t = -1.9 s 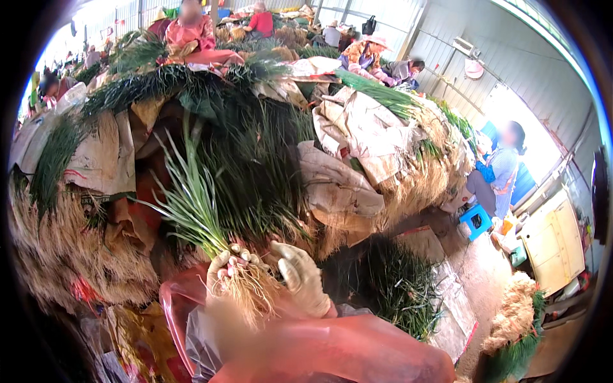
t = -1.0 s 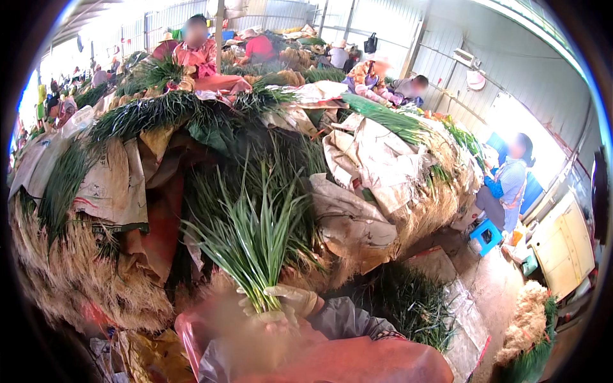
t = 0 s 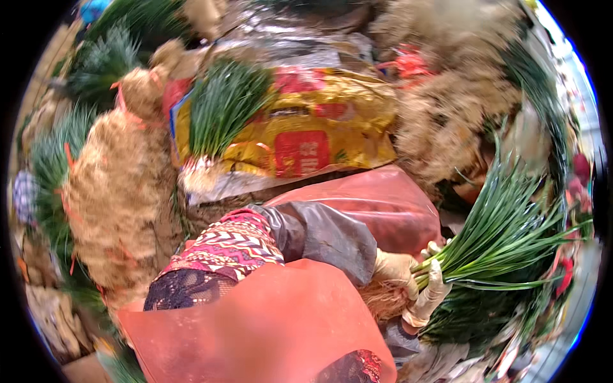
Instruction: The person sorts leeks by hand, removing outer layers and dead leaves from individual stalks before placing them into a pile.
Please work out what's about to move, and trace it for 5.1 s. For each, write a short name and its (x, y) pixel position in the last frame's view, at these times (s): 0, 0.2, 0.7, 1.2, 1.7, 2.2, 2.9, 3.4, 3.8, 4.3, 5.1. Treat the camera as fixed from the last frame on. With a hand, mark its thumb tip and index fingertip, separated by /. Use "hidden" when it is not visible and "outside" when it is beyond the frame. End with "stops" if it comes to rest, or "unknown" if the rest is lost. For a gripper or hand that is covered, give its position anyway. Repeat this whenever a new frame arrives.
bunch of leeks: (465, 259) (409, 156) (220, 140) (225, 137) (234, 127) (250, 120) stops
bunch of leeks: hidden hidden hidden hidden hidden hidden (426, 292) (452, 266) (466, 262) (442, 266) (425, 275)
loose handful of unpeeled leeks: hidden hidden hidden hidden hidden (458, 268) (458, 268) (454, 271) (464, 303) (466, 302) (475, 304)
left hand: (416, 298)/(418, 293) (381, 214)/(392, 197) (216, 170)/(216, 174) (227, 166)/(202, 151) (237, 158)/(221, 140) (276, 113)/(272, 99) (428, 288)/(420, 297) (446, 273)/(446, 276) (456, 285)/(449, 293) (445, 284)/(434, 290) (425, 278)/(423, 289)
right hand: (437, 261)/(445, 243) (386, 198)/(394, 173) (379, 180)/(384, 163) (366, 203)/(371, 186) (372, 205)/(379, 189) (420, 304)/(419, 307) (443, 295)/(437, 291) (431, 268)/(431, 289) (441, 324)/(456, 335) (454, 298)/(452, 304) (442, 279)/(436, 269)

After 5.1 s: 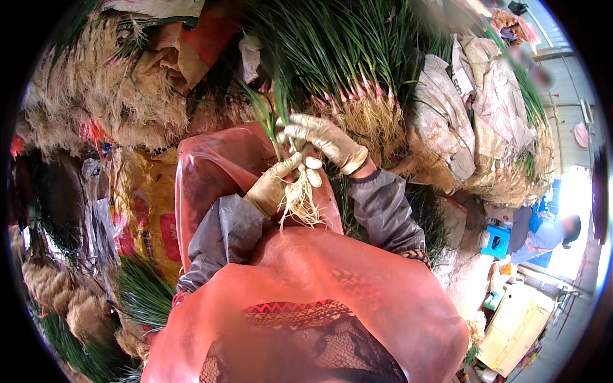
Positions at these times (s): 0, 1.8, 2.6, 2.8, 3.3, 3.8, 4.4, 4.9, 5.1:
bunch of leeks: (286, 148) (296, 137) (298, 126) (297, 130) (290, 126) (299, 113) (298, 113) (297, 122) (295, 121)
left hand: (293, 146)/(311, 147) (306, 151)/(311, 170) (324, 135)/(331, 142) (319, 140)/(327, 145) (313, 134)/(319, 152) (316, 113)/(326, 125) (317, 119)/(323, 126) (323, 138)/(318, 143) (324, 139)/(326, 146)
right hand: (293, 129)/(282, 130) (332, 153)/(334, 157) (328, 111)/(329, 116) (327, 118)/(326, 127) (352, 110)/(367, 113) (362, 88)/(374, 91) (324, 106)/(322, 104) (322, 110)/(326, 109) (349, 107)/(351, 109)

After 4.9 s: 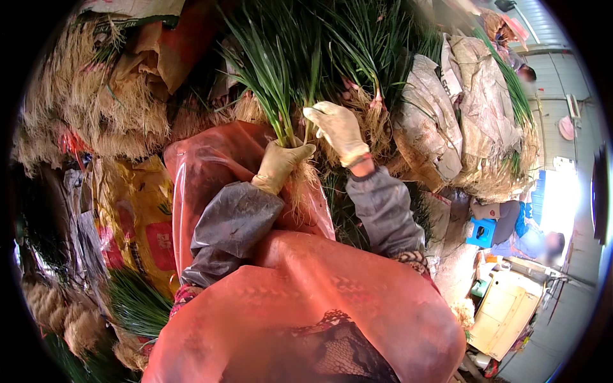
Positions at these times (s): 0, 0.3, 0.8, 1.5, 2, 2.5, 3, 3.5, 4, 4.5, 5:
bunch of leeks: (284, 129) (285, 131) (299, 150) (239, 82) (292, 111) (281, 128) (272, 133) (285, 138) (275, 139) (276, 138) (282, 123)
single leek stalk: hidden hidden hidden hidden (349, 86) (366, 90) hidden hidden hidden hidden hidden
left hand: (312, 145)/(307, 150) (315, 150)/(317, 156) (303, 164)/(296, 169) (271, 98)/(277, 105) (322, 126)/(328, 126) (312, 143)/(319, 143) (297, 140)/(309, 146) (312, 147)/(315, 156) (297, 149)/(309, 153) (294, 159)/(299, 168) (305, 135)/(308, 135)
right hand: (310, 116)/(313, 114) (336, 111)/(338, 113) (280, 96)/(268, 79) (364, 82)/(367, 88) (355, 107)/(352, 109) (360, 108)/(349, 93) (389, 213)/(394, 205) (312, 144)/(307, 142) (296, 121)/(277, 128) (327, 174)/(334, 173) (313, 127)/(316, 125)

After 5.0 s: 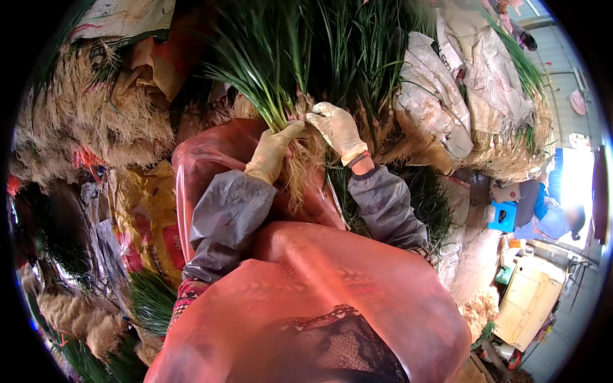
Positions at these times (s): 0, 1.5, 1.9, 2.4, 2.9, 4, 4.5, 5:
bunch of leeks: (276, 115) (287, 93) (276, 131) (279, 136) (250, 119) (291, 143) (233, 134) (263, 141)
left hand: (300, 123)/(305, 124) (305, 98)/(313, 101) (293, 149)/(295, 152) (298, 155)/(307, 161) (270, 130)/(280, 130) (314, 163)/(316, 168) (264, 144)/(273, 141) (290, 151)/(294, 157)
right hand: (310, 116)/(314, 113) (323, 113)/(313, 117) (299, 134)/(299, 137) (309, 111)/(317, 122) (313, 90)/(325, 92) (343, 148)/(331, 140) (309, 123)/(318, 117) (295, 134)/(285, 130)

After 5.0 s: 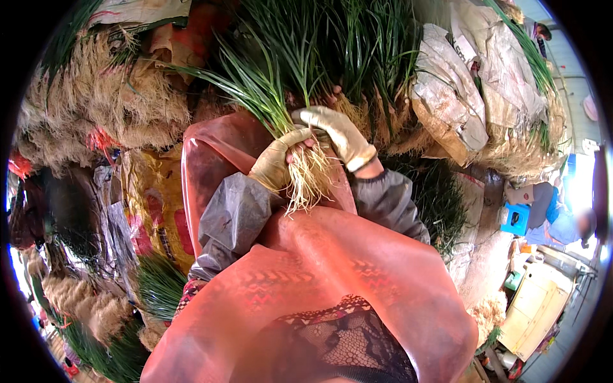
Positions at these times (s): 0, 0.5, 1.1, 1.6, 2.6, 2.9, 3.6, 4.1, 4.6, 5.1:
bunch of leeks: (281, 120) (268, 123) (271, 122) (285, 120) (293, 127) (293, 131) (241, 111) (278, 117) (283, 127) (284, 130)
left hand: (307, 130)/(310, 136) (295, 131)/(305, 128) (285, 132)/(299, 127) (304, 129)/(309, 133) (316, 139)/(322, 141) (309, 143)/(318, 148) (268, 117)/(280, 106) (292, 130)/(302, 129) (300, 137)/(311, 138) (296, 140)/(309, 139)
right hand: (312, 114)/(302, 110) (335, 114)/(335, 106) (313, 99)/(325, 96) (312, 107)/(324, 114) (346, 87)/(350, 91) (322, 126)/(323, 120) (306, 97)/(319, 96) (321, 102)/(308, 105) (309, 105)/(313, 110) (306, 109)/(300, 116)

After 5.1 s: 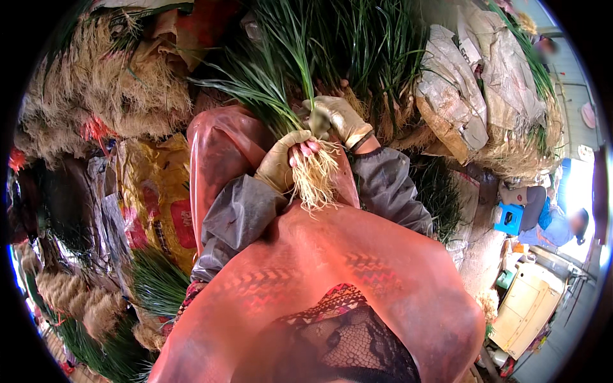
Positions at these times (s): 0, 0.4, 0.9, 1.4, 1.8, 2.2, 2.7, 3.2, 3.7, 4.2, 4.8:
bunch of leeks: (290, 121) (291, 120) (285, 120) (287, 117) (283, 119) (283, 119) (277, 116) (291, 115) (291, 115) (280, 111) (293, 112)
left hand: (303, 131)/(315, 131) (306, 132)/(310, 139) (306, 129)/(313, 131) (299, 129)/(311, 130) (291, 130)/(306, 130) (291, 131)/(303, 130) (294, 127)/(311, 122) (302, 123)/(318, 124) (291, 125)/(306, 126) (278, 125)/(304, 126) (305, 120)/(313, 121)
right hand: (313, 101)/(306, 108) (307, 107)/(304, 114) (313, 106)/(323, 113) (321, 103)/(306, 103) (324, 91)/(305, 98) (311, 98)/(307, 93) (342, 79)/(340, 79) (322, 96)/(301, 98) (328, 92)/(302, 91) (344, 141)/(347, 140) (319, 107)/(317, 110)

